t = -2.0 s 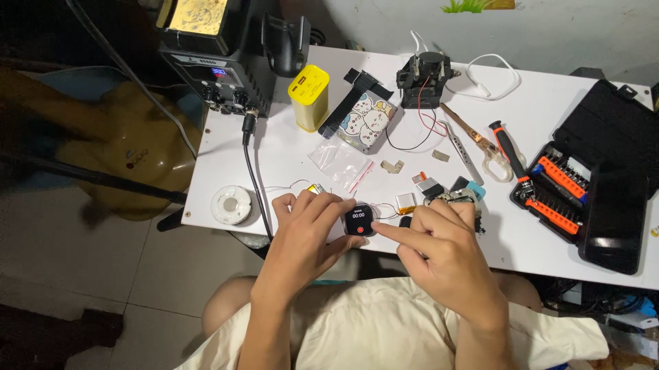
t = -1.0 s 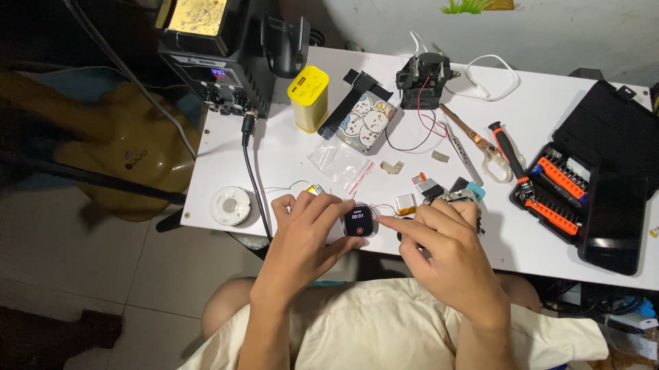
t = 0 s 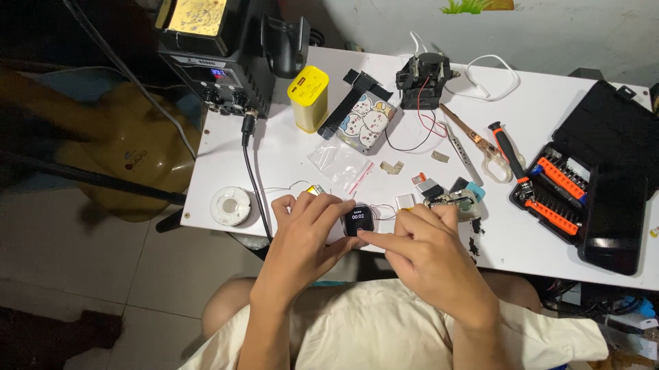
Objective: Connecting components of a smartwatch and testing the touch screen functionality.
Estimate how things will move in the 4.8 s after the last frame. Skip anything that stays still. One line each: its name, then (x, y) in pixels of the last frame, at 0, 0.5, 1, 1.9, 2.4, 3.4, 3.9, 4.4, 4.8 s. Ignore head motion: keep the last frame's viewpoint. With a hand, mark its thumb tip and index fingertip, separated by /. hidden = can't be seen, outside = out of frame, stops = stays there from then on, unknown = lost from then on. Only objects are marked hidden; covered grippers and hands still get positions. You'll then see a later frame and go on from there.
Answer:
right hand: (381, 246)/(360, 238) (402, 240)/(372, 228) (381, 245)/(357, 238) (381, 222)/(377, 218) (384, 230)/(380, 224) (372, 221)/(393, 230) (372, 223)/(394, 231) (391, 212)/(405, 221) (385, 227)/(380, 222)

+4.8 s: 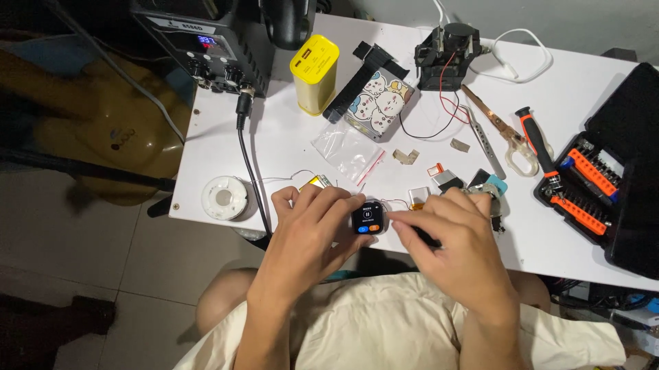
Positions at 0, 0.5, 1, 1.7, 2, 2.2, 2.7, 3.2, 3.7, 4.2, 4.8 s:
right hand: (396, 224)/(390, 218) (393, 235)/(384, 227) (398, 238)/(387, 230) (395, 234)/(383, 223) (375, 243)/(359, 229) (411, 228)/(384, 211) (399, 240)/(372, 236) (405, 230)/(378, 231) stops

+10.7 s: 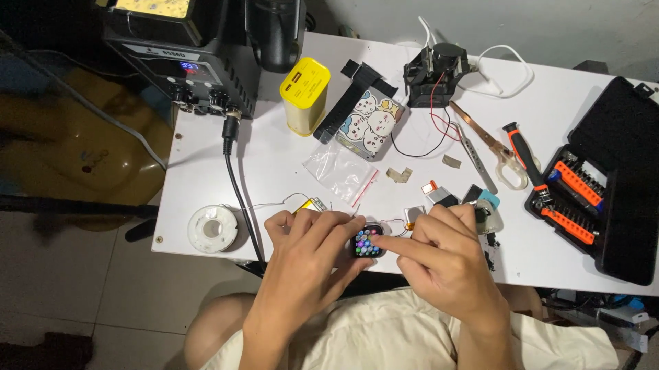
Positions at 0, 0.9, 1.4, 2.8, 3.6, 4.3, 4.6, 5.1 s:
right hand: (404, 249)/(372, 244) (408, 247)/(380, 246) (402, 253)/(375, 250) (392, 252)/(367, 252) (411, 242)/(381, 233) (400, 266)/(380, 253) (408, 265)/(384, 253) (401, 268)/(368, 260)

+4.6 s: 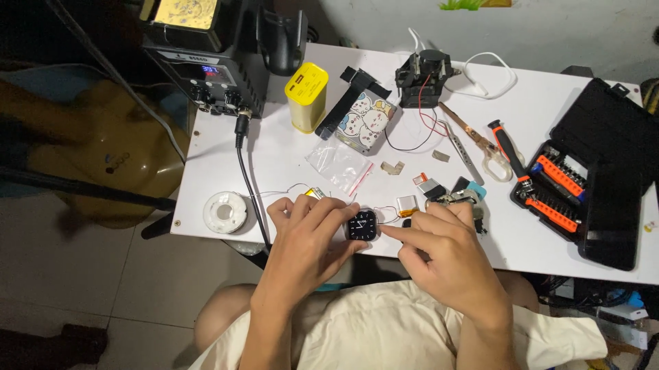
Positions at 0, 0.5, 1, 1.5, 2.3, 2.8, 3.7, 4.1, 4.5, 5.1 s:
right hand: (404, 244)/(381, 233) (397, 247)/(366, 238) (399, 242)/(370, 237) (406, 237)/(376, 229) (402, 236)/(373, 226) (394, 235)/(368, 231) (413, 232)/(386, 222) (395, 228)/(371, 238) (419, 226)/(393, 232) (400, 228)/(401, 230)

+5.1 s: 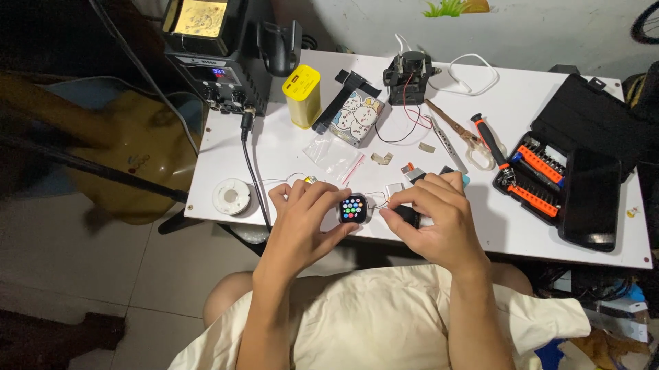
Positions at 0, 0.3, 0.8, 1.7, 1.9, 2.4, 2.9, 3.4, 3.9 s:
smartwatch body with touch screen: (352, 209) (353, 209) (353, 210) (354, 209) (354, 210) (353, 210) (352, 211) (352, 216) (349, 222)
left hand: (357, 224)/(352, 191) (356, 225)/(353, 192) (355, 225)/(352, 193) (354, 225)/(353, 192) (353, 225)/(352, 192) (356, 223)/(354, 193) (355, 225)/(353, 198) (351, 224)/(351, 209) (342, 227)/(350, 225)
right hand: (386, 207)/(387, 207) (384, 204)/(389, 209) (365, 202)/(383, 208) (366, 212)/(383, 213) (372, 215)/(376, 218) (371, 231)/(364, 226) (379, 231)/(368, 227) (422, 215)/(405, 205) (404, 210)/(391, 195)

